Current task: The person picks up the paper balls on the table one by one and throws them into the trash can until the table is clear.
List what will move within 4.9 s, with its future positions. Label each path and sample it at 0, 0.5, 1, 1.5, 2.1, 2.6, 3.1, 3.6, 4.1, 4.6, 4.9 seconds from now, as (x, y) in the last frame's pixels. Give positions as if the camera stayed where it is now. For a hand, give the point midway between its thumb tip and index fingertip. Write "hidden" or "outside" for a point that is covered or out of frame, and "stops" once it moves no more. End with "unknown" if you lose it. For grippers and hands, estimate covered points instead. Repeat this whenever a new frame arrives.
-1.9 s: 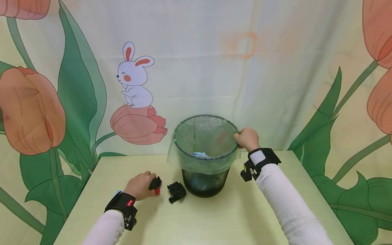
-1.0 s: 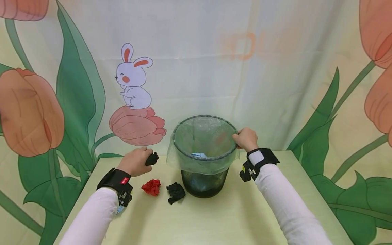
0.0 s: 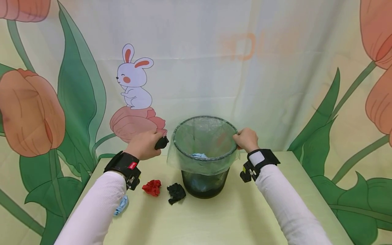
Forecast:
black crumpled paper ball: (161, 143) (170, 138) (180, 135) (194, 134) (205, 135) (209, 136) (209, 137) (200, 154) hidden hidden hidden
left hand: (162, 142) (167, 139) (177, 135) (189, 133) (199, 134) (203, 136) (203, 136) (202, 136) (188, 133) (171, 137) (166, 142)

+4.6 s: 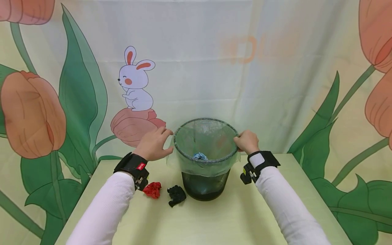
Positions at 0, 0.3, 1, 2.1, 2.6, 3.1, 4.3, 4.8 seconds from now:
black crumpled paper ball: (176, 195) (176, 195) (176, 195) (179, 196) (180, 199) (181, 203) (168, 199) (165, 195)
left hand: (171, 139) (167, 144) (167, 165) (181, 186) (181, 191) (181, 194) (170, 191) (166, 186)

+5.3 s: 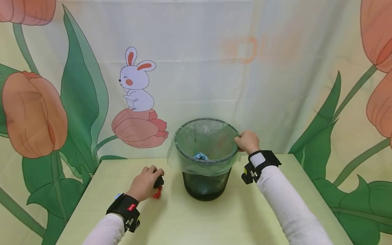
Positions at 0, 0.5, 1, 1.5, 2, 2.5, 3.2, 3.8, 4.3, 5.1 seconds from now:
black crumpled paper ball: (158, 182) (155, 171) (155, 162) (158, 151) (164, 142) (175, 135) (196, 134) (205, 136) (209, 140) (219, 157)
left hand: (161, 176) (158, 168) (158, 159) (161, 148) (166, 140) (176, 134) (195, 133) (202, 136) (207, 139) (207, 137)

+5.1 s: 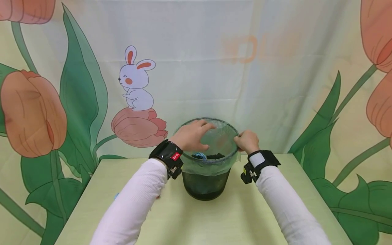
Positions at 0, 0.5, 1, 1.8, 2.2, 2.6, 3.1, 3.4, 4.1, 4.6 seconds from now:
light blue crumpled paper ball: (116, 196) (116, 196) (116, 196) (116, 196) (116, 196) (116, 196) (131, 207) (133, 209) (139, 206) (142, 198)
left hand: (206, 136) (190, 138) (161, 142) (141, 166) (138, 181) (135, 192) (135, 200) (135, 203) (138, 199) (140, 192)

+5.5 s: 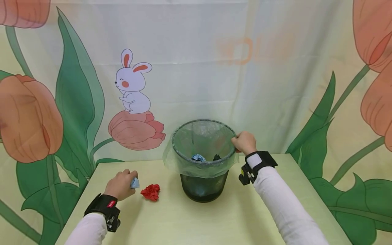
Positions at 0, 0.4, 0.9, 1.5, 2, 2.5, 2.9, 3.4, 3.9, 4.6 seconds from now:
light blue crumpled paper ball: (134, 183) (135, 173) (138, 163) (145, 154) (155, 146) (166, 138) (179, 134) (193, 136) (204, 139) (206, 141)
left hand: (138, 178) (140, 169) (143, 161) (148, 152) (158, 144) (168, 137) (178, 134) (191, 136) (200, 138) (203, 140)

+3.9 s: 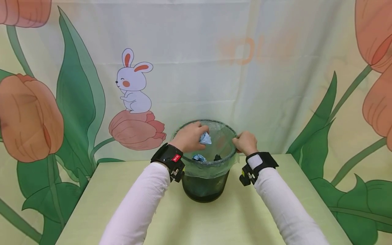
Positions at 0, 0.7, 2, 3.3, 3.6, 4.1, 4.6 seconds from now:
left hand: (201, 138) (204, 140) (174, 135) (158, 169) (160, 174) (162, 182) (159, 188)

